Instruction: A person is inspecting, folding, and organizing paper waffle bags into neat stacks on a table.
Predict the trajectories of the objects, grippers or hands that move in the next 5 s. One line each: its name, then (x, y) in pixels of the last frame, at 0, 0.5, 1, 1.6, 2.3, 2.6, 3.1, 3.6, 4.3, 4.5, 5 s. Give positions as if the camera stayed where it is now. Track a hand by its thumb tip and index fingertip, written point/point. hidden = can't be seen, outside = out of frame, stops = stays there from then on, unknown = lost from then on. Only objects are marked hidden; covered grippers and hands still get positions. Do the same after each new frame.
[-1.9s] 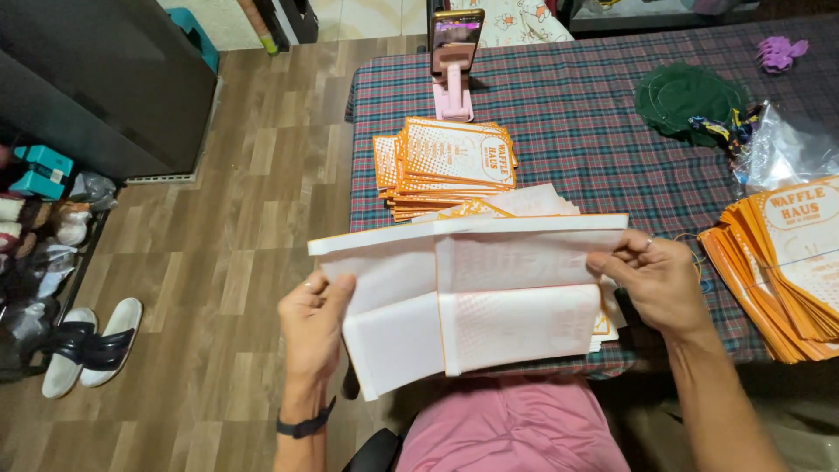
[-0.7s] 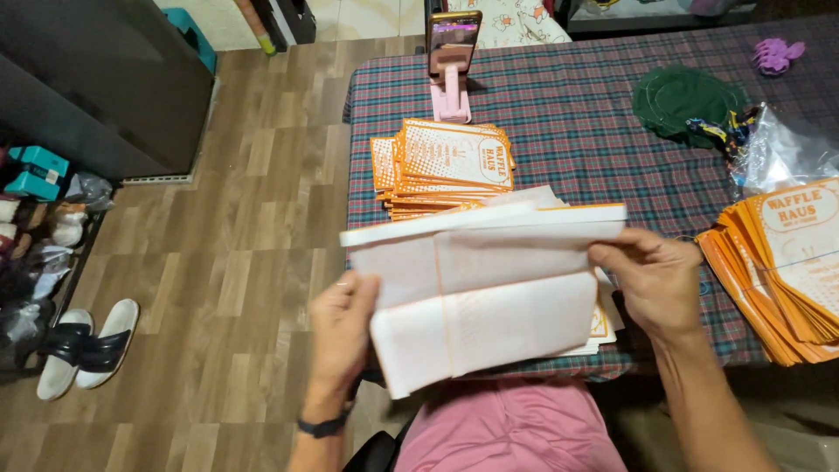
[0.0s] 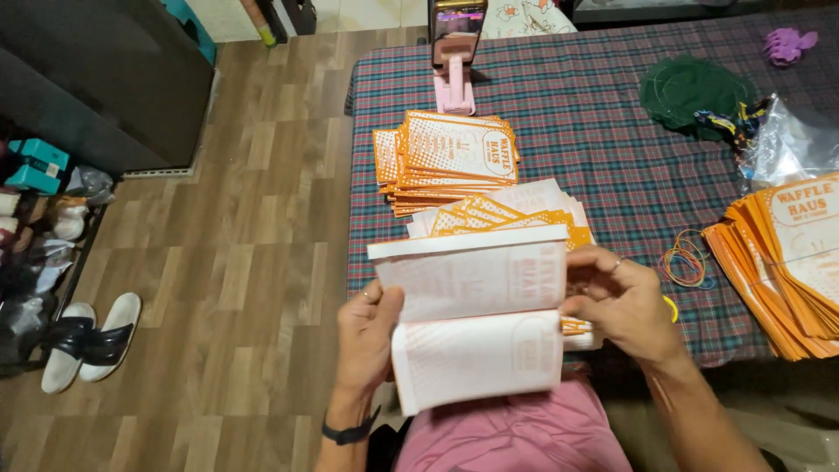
orange and white paper waffle bag: (475, 319) (416, 318) (388, 325) (403, 331) (474, 328) (544, 294) (505, 286) (505, 286) hidden hidden hidden
orange and white paper waffle bag: (459, 147) (459, 147) (459, 147) (459, 147) (459, 147) (459, 147) (459, 147) (456, 155) (531, 255) (521, 272) (305, 301)
left hand: (398, 290)/(406, 298) (384, 285)/(387, 305) (311, 298)/(313, 320) (390, 295)/(403, 290) (389, 282)/(400, 277) (444, 272)/(482, 259) (443, 200)/(453, 186) (409, 157)/(412, 156) (431, 221)/(421, 221) (424, 250)/(430, 251) (237, 300)/(240, 292)
right hand: (560, 309)/(563, 268) (592, 269)/(592, 249) (570, 279)/(557, 270) (578, 284)/(583, 266) (574, 322)/(572, 271) (607, 273)/(605, 257) (508, 315)/(493, 270) (504, 317)/(495, 256) (611, 214)/(633, 198) (602, 238)/(608, 212) (587, 265)/(571, 265)

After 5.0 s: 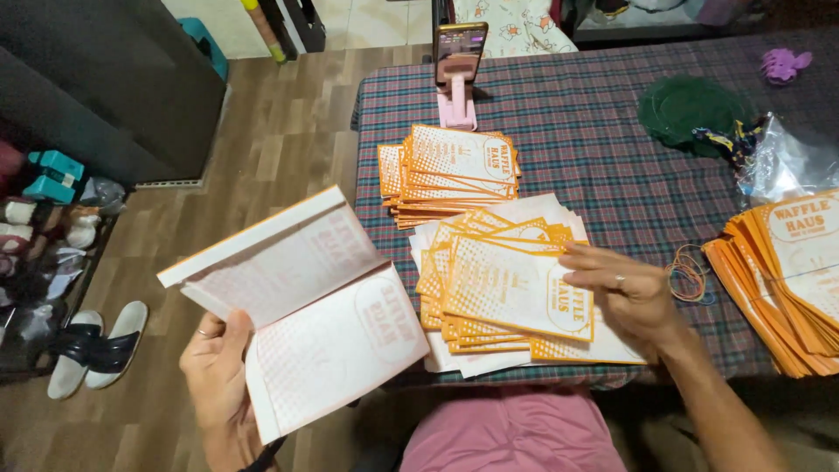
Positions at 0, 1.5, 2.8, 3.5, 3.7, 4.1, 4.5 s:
orange and white paper waffle bag: (308, 312) (469, 345) (477, 337) (580, 328) (738, 356) (676, 336) (429, 304)
orange and white paper waffle bag: hidden hidden hidden (436, 330) (513, 328) (502, 286) hidden
left hand: (242, 310)/(245, 302) (396, 316)/(401, 311) (406, 313)/(410, 310) (416, 298)/(420, 293) (440, 278)/(446, 273) (433, 274)/(474, 268) (422, 272)/(426, 291)
right hand: (583, 281)/(568, 280) (547, 306)/(558, 286) (533, 314)/(549, 287) (653, 293)/(657, 261) (779, 303)/(780, 278) (699, 282)/(700, 259) (594, 264)/(600, 248)

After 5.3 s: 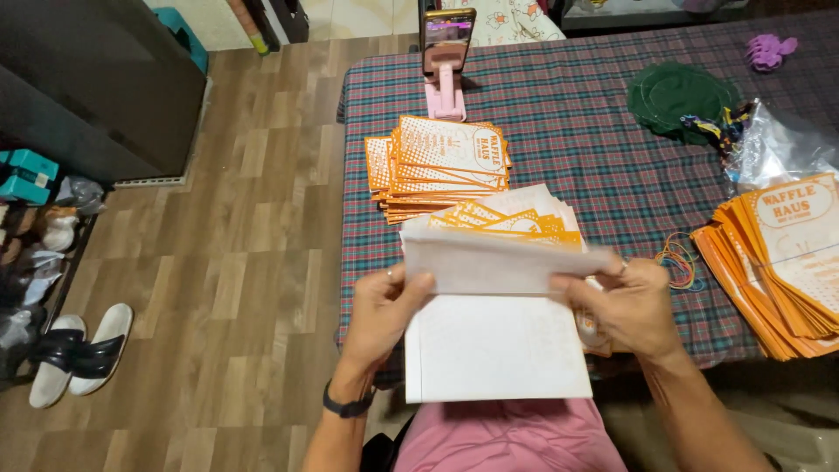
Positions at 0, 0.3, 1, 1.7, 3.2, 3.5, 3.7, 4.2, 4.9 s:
orange and white paper waffle bag: (496, 312) (523, 287) (511, 284) hidden hidden hidden hidden hidden hidden
orange and white paper waffle bag: (451, 144) (451, 144) (453, 156) (526, 288) (385, 306) (339, 315) (439, 335) (409, 338) (478, 337)
orange and white paper waffle bag: hidden hidden hidden hidden (540, 293) (520, 285) (555, 296) hidden hidden
left hand: (425, 281)/(428, 276) (415, 189)/(428, 170) (387, 124)/(396, 117) (428, 251)/(431, 261) (330, 284)/(337, 297) (269, 302)/(275, 314) (359, 298)/(364, 312) (387, 299)/(394, 305) (399, 300)/(406, 302)
right hand: (569, 291)/(572, 271) (580, 295)/(566, 279) (593, 237)/(574, 219) (597, 249)/(611, 229) (612, 268)/(621, 251) (573, 293)/(555, 291) (573, 291)/(553, 272) (572, 289)/(573, 272) (543, 316)/(559, 288)

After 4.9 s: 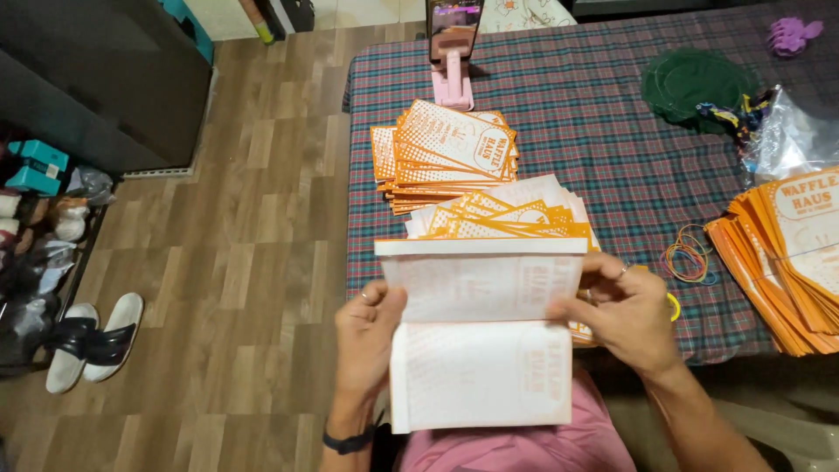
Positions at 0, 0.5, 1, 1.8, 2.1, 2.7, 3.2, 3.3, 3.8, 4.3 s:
orange and white paper waffle bag: (481, 330) (381, 295) (482, 306) (499, 268) (502, 261) (502, 261) hidden hidden hidden hidden
orange and white paper waffle bag: hidden (570, 281) (592, 300) hidden hidden hidden hidden hidden hidden hidden
orange and white paper waffle bag: (456, 136) (456, 136) (456, 136) (456, 136) (456, 136) (479, 156) (520, 225) (517, 227) (520, 280) (504, 297)
left hand: (400, 292)/(408, 295) (311, 282)/(318, 292) (395, 262)/(393, 276) (427, 158)/(427, 151) (405, 139)/(408, 137) (428, 147)/(441, 141) (399, 217)/(411, 196) (418, 238)/(428, 237) (431, 277)/(418, 297) (423, 277)/(431, 271)
right hand: (547, 309)/(563, 280) (646, 256)/(657, 247) (617, 310)/(583, 253) (547, 299)/(530, 287) (552, 283)/(541, 271) (586, 221)/(587, 190) (595, 240)/(610, 222) (596, 242)/(614, 229) (637, 272)/(611, 245) (584, 273)/(590, 237)

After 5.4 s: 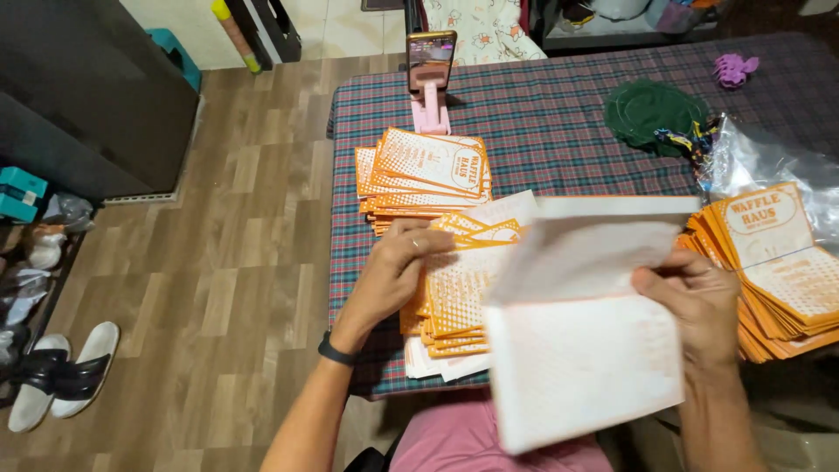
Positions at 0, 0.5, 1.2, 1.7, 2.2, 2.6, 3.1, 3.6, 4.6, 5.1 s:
orange and white paper waffle bag: (590, 315) (393, 303) (468, 312) (320, 286) (504, 318) (507, 318) (507, 316) (507, 316) hidden hidden
orange and white paper waffle bag: (433, 159) (433, 159) (433, 159) (433, 159) (433, 159) (433, 159) (449, 163) (517, 247) (308, 296) (474, 335)
left hand: (420, 251)/(453, 245) (365, 277)/(365, 285) (395, 295)/(403, 301) (254, 289)/(261, 312) (427, 272)/(429, 285) (410, 193)/(420, 158) (393, 167)/(407, 158) (368, 232)/(401, 192) (218, 281)/(224, 277) (394, 293)/(400, 299)
right hand: (637, 275)/(650, 262) (573, 268)/(576, 244) (537, 297)/(553, 284) (598, 275)/(594, 265) (571, 312)/(583, 279) (555, 312)/(535, 298) (573, 256)/(559, 241) (585, 252)/(601, 243) (554, 313)/(542, 303) (545, 299)/(559, 289)

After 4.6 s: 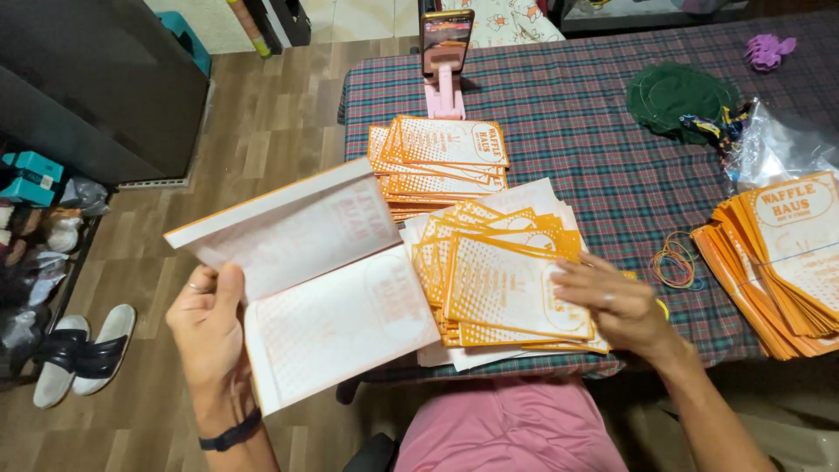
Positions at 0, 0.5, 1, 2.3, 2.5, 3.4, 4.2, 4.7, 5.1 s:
orange and white paper waffle bag: (321, 282) (489, 324) (365, 305) (337, 287) (446, 314) (508, 270) hidden hidden hidden
orange and white paper waffle bag: hidden hidden hidden (513, 283) (564, 294) hidden hidden hidden hidden
orange and white paper waffle bag: (451, 142) (451, 142) (451, 142) (451, 142) (451, 142) (455, 157) (531, 287) (387, 285) (401, 330)
orange and white paper waffle bag: hidden hidden hidden hidden hidden hidden hidden (562, 278) (531, 293)
left hand: (232, 265)/(238, 262) (408, 280)/(414, 286) (290, 277)/(299, 289) (263, 280)/(266, 290) (370, 271)/(372, 274) (398, 151)/(413, 140) (420, 248)/(438, 274) (329, 265)/(332, 283) (323, 294)/(326, 303)
right hand: (571, 304)/(559, 293) (563, 290)/(578, 280) (625, 270)/(621, 261) (573, 300)/(560, 292) (580, 299)/(568, 269) (582, 257)/(560, 244) (599, 254)/(619, 245) (631, 262)/(644, 239) (576, 291)/(557, 288)

